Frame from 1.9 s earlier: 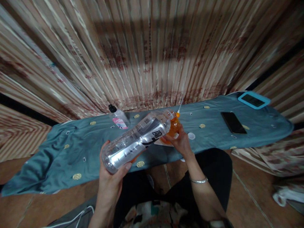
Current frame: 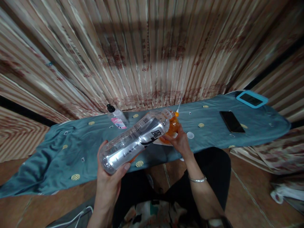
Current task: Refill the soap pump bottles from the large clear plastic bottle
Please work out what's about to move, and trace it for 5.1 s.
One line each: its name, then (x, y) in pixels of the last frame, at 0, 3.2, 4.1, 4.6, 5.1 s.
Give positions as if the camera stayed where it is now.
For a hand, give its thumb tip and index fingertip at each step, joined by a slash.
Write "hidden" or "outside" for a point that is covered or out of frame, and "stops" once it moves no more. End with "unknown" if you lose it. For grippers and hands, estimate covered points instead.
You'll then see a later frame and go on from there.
large clear plastic bottle: (136, 141) (203, 174) (183, 174) (207, 162) (196, 151)
orange soap bottle: (171, 129) (166, 130) (166, 130) (168, 125) (164, 126)
left hand: (130, 160)/(106, 142) (161, 199)/(157, 157) (196, 208)/(183, 161) (178, 137)/(160, 118) (168, 136)/(161, 119)
right hand: (162, 134)/(171, 124) (164, 193)/(169, 189) unknown

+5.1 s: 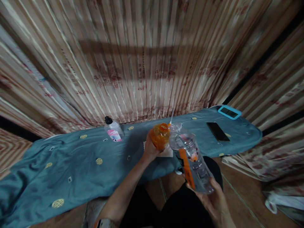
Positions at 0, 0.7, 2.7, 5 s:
large clear plastic bottle: (192, 161) (195, 158) (219, 159) (222, 161)
right hand: (208, 176)/(199, 169) (210, 171)/(202, 166) (240, 178)/(238, 165) (243, 180)/(241, 166)

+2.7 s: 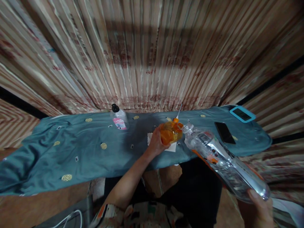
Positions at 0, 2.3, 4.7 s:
right hand: (244, 184)/(242, 170) (248, 188)/(246, 172) (241, 193)/(254, 170)

